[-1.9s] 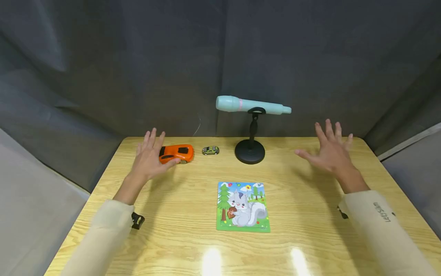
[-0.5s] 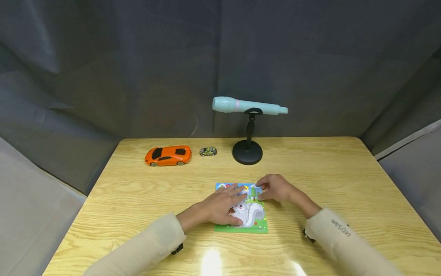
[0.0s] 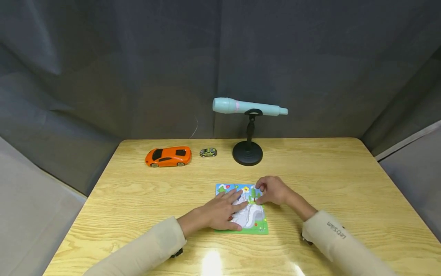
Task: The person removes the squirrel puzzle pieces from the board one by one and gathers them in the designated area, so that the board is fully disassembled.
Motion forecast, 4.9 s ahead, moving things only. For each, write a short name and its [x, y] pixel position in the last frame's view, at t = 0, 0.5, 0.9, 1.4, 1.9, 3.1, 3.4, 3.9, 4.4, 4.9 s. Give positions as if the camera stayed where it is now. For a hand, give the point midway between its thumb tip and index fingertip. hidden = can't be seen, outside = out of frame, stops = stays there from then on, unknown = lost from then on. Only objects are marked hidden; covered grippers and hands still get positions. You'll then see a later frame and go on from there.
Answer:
puzzle corner piece with flower and small trees: [254, 192] [254, 192] [254, 191] [254, 190] [258, 186] [313, 182] stops
right hand: [261, 194] [261, 194] [262, 193] [260, 189] [267, 181] [320, 177] [323, 177] [307, 172] [272, 178] [251, 186]

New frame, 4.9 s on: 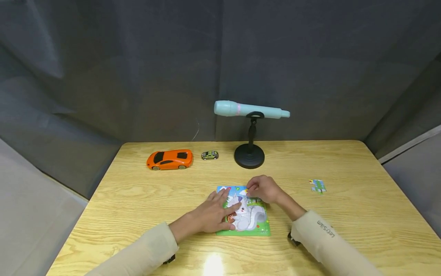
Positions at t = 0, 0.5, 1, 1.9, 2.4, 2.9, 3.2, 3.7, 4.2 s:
blue sky puzzle edge piece: [240, 192] [240, 192] [240, 192] [257, 186] [280, 184] [294, 183] [297, 184] stops
right hand: [253, 189] [251, 192] [251, 190] [269, 181] [291, 179] [303, 178] [306, 179] [297, 176] [264, 177]

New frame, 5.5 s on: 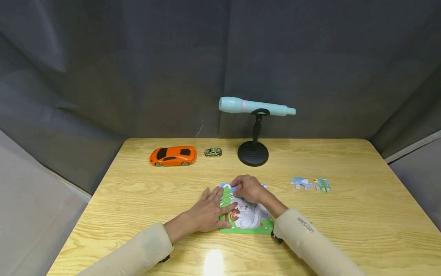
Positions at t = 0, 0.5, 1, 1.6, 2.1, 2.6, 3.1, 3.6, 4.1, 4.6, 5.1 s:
puzzle corner piece with green treetop: [227, 192] [228, 192] [229, 192] [243, 189] [268, 181] [281, 183] [283, 182] stops
right hand: [239, 189] [239, 188] [239, 184] [251, 179] [277, 173] [288, 174] [289, 175] [286, 174] [275, 183] [265, 196] [263, 201]

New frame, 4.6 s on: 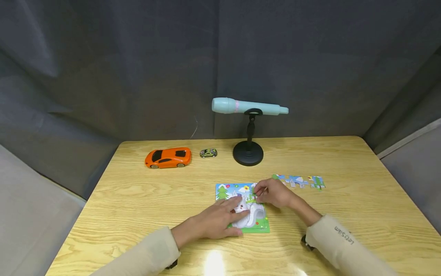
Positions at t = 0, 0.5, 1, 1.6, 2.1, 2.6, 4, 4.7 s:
squirrel tail puzzle piece: [256, 208] [256, 208] [256, 207] [255, 207] [256, 205] [285, 198] [322, 200] [321, 201]
right hand: [260, 195] [258, 200] [258, 199] [260, 199] [263, 195] [292, 190] [330, 191] [301, 187]

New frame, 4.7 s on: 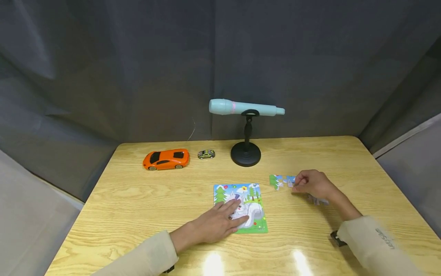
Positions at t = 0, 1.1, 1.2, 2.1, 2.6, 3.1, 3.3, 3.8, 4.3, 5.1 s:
squirrel face puzzle piece: hidden [238, 207] [238, 207] [237, 205] [245, 202] [271, 199] [282, 199] [297, 200] stops
left hand: [249, 221] [240, 223] [240, 223] unknown
right hand: [298, 187] [247, 197] [245, 198] [245, 196] [254, 191] [278, 187] [288, 186] [301, 187] [304, 189] [278, 185]

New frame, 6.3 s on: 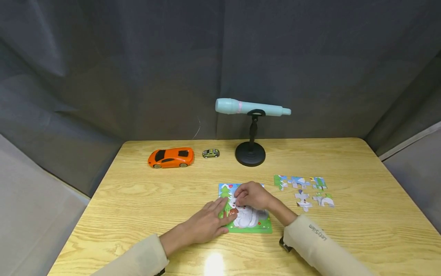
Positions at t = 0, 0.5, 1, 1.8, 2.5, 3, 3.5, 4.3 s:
puzzle edge piece with tree and acorn: [229, 207] [228, 207] [229, 206] [233, 203] [263, 195] [283, 198] [284, 200] hidden
right hand: [242, 197] [241, 200] [241, 199] [245, 195] [273, 189] [290, 191] [291, 193] [276, 197]

